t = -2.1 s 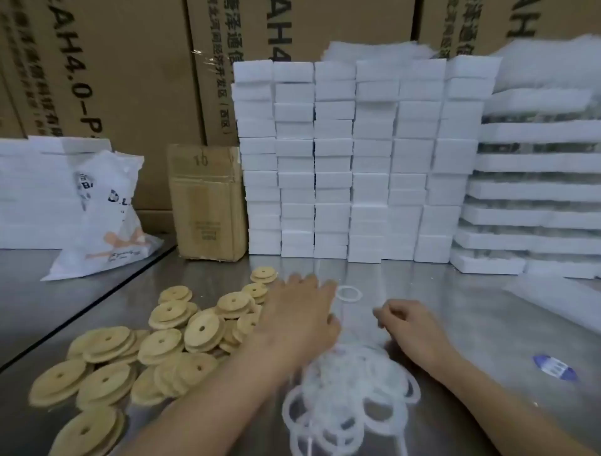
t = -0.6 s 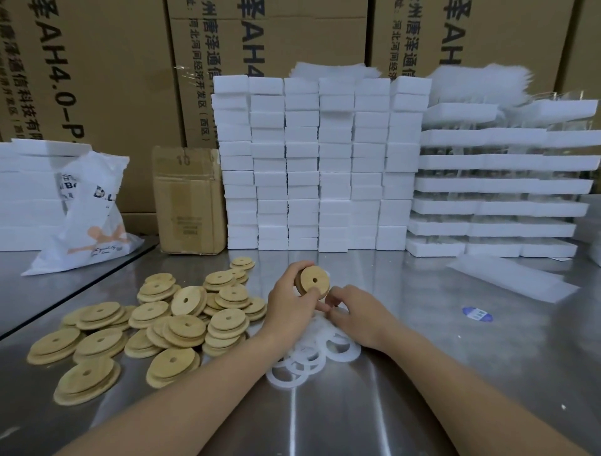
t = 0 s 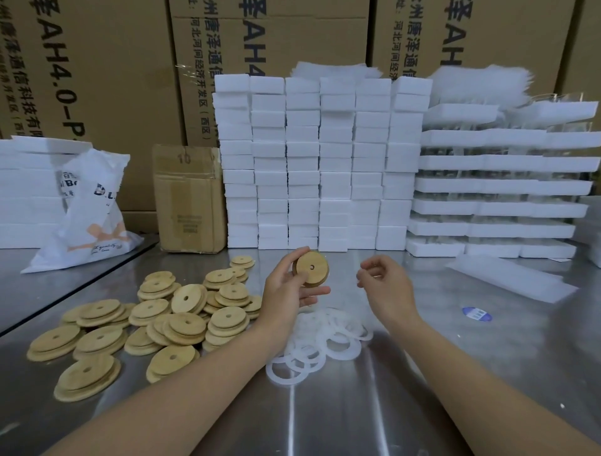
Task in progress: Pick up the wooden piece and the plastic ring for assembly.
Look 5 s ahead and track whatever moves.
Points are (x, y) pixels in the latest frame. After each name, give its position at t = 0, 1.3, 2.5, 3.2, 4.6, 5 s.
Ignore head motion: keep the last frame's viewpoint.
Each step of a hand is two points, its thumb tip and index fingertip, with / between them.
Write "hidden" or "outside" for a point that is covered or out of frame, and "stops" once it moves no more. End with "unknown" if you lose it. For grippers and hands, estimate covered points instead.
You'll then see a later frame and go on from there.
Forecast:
round wooden lid with hole: (312, 268) (328, 273) (331, 281) (336, 284) (326, 281) (323, 288)
translucent white plastic ring: (362, 278) (334, 276) (333, 284) (338, 289) (326, 282) (322, 289)
left hand: (302, 274)/(311, 247) (326, 273)/(329, 266) (321, 265)/(330, 255) (326, 274)/(334, 260) (328, 284)/(328, 258) (324, 285)/(325, 267)
right hand: (363, 269)/(363, 267) (342, 264)/(340, 266) (346, 269)/(346, 271) (349, 269)/(350, 276) (341, 272)/(345, 277) (337, 278)/(340, 281)

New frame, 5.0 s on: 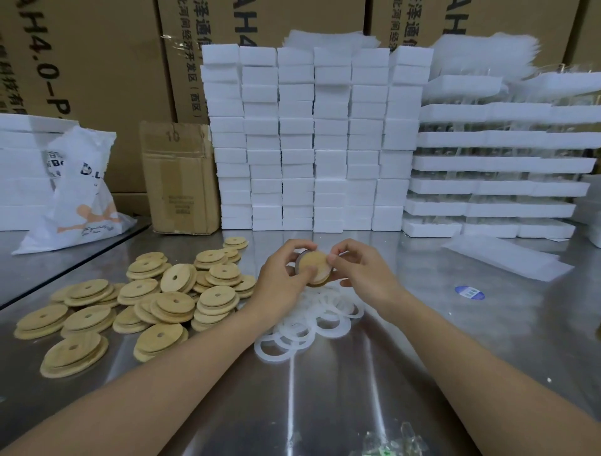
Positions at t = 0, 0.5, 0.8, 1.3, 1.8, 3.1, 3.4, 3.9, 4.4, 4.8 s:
round wooden lid with hole: (314, 267) (312, 264) (309, 262) (306, 252) (319, 267) (316, 269) (313, 268) (317, 273) (319, 273) (314, 266)
translucent white plastic ring: (313, 268) (313, 268) (310, 264) (308, 253) (321, 264) (318, 267) (315, 267) (318, 270) (320, 271) (315, 264)
left hand: (315, 263)/(316, 246) (311, 263)/(315, 247) (308, 260)/(310, 243) (305, 248)/(299, 218) (324, 264)/(323, 241) (322, 266)/(320, 245) (317, 268)/(311, 246) (318, 264)/(319, 251) (318, 265)/(319, 251) (311, 261)/(309, 247)

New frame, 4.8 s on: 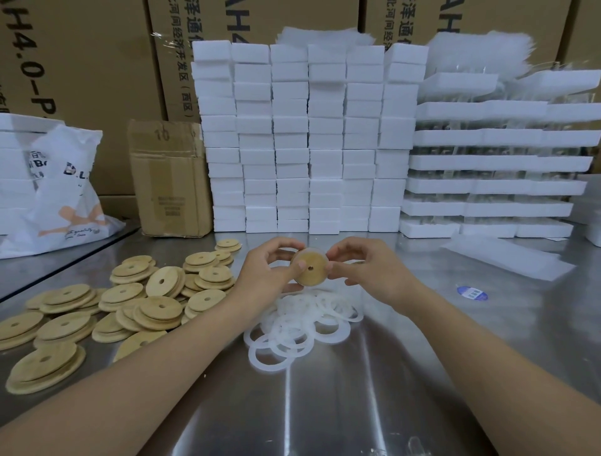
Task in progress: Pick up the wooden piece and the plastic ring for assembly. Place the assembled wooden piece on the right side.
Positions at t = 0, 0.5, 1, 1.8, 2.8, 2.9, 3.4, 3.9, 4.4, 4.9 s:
round wooden lid with hole: (310, 268) (311, 270) (312, 261) (367, 278) (355, 236) stops
round wooden lid with hole: (215, 276) (215, 276) (215, 276) (215, 276) hidden hidden (267, 272) (282, 279) (277, 258) (281, 262)
translucent white plastic ring: (311, 266) (311, 269) (312, 262) (367, 279) (356, 237) stops
translucent white plastic ring: hidden hidden hidden (306, 255) (306, 255) (306, 255) (303, 254) (288, 234) (304, 223) (319, 245)
left hand: (307, 262)/(305, 247) (309, 269)/(313, 253) (304, 258)/(303, 244) (298, 269)/(309, 269) (236, 270)/(241, 258) (227, 271)/(230, 261) (283, 274)/(276, 260) (301, 287)/(297, 270) (304, 272)/(280, 247) (285, 253)/(286, 250)
right hand: (328, 266)/(330, 259) (327, 268)/(325, 260) (323, 260)/(326, 247) (362, 268)/(368, 270) (338, 277)/(320, 273) (331, 268)/(317, 259) (314, 251)/(314, 255) (300, 225)/(303, 233) (319, 220)/(316, 230) (336, 229)/(334, 241)

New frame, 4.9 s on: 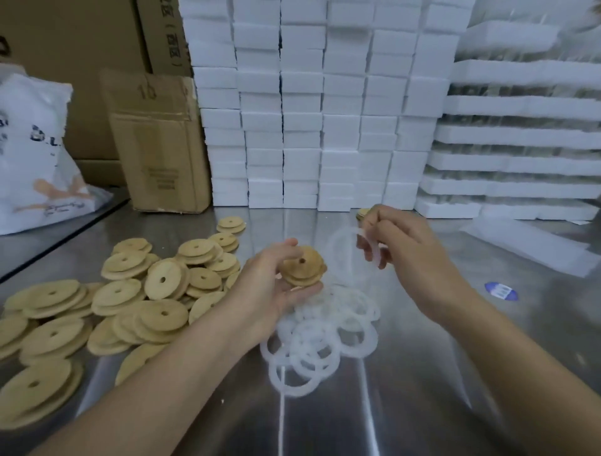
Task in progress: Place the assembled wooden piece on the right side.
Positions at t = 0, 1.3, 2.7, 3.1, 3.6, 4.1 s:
round wooden lid with hole: (302, 265) (333, 273) (317, 262) (315, 260) (317, 265) (318, 259)
translucent white plastic ring: (353, 254) (330, 268) (315, 254) stops
left hand: (305, 251)/(303, 243) (331, 252)/(340, 240) (318, 243)/(317, 229) (315, 241)/(315, 226) (321, 245)/(317, 231) (319, 239)/(315, 224)
right hand: (372, 231)/(370, 247) (347, 243)/(345, 254) (338, 248)/(341, 262) (330, 257)/(339, 269) (335, 258)/(339, 269) (334, 266)/(337, 276)

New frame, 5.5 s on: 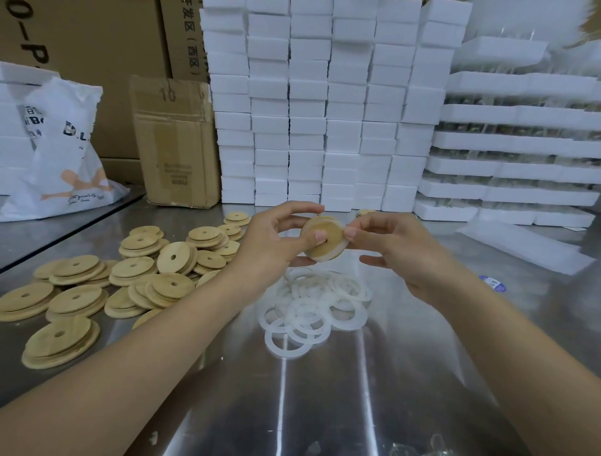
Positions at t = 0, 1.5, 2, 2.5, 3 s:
round wooden lid with hole: (323, 238) (307, 243) (310, 253) (316, 251) (312, 247)
translucent white plastic ring: (325, 239) (310, 243) (312, 250) stops
left hand: (325, 234)/(323, 209) (313, 243)/(313, 209) (323, 252)/(321, 222) (324, 249)/(322, 217) (319, 244)/(316, 214)
right hand: (345, 230)/(346, 238) (327, 257)/(334, 258) (329, 248)/(334, 254) (339, 244)/(340, 250) (336, 240)/(337, 247)

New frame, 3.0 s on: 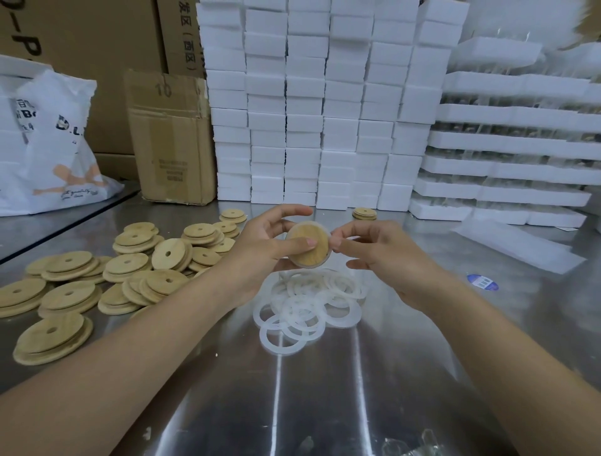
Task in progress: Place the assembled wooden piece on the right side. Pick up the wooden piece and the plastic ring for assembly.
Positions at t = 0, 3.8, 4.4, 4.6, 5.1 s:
round wooden lid with hole: (308, 244) hidden (389, 222) stops
round wooden lid with hole: hidden (241, 277) (254, 269) (263, 271) (272, 252)
translucent white plastic ring: (309, 244) hidden (389, 223) stops

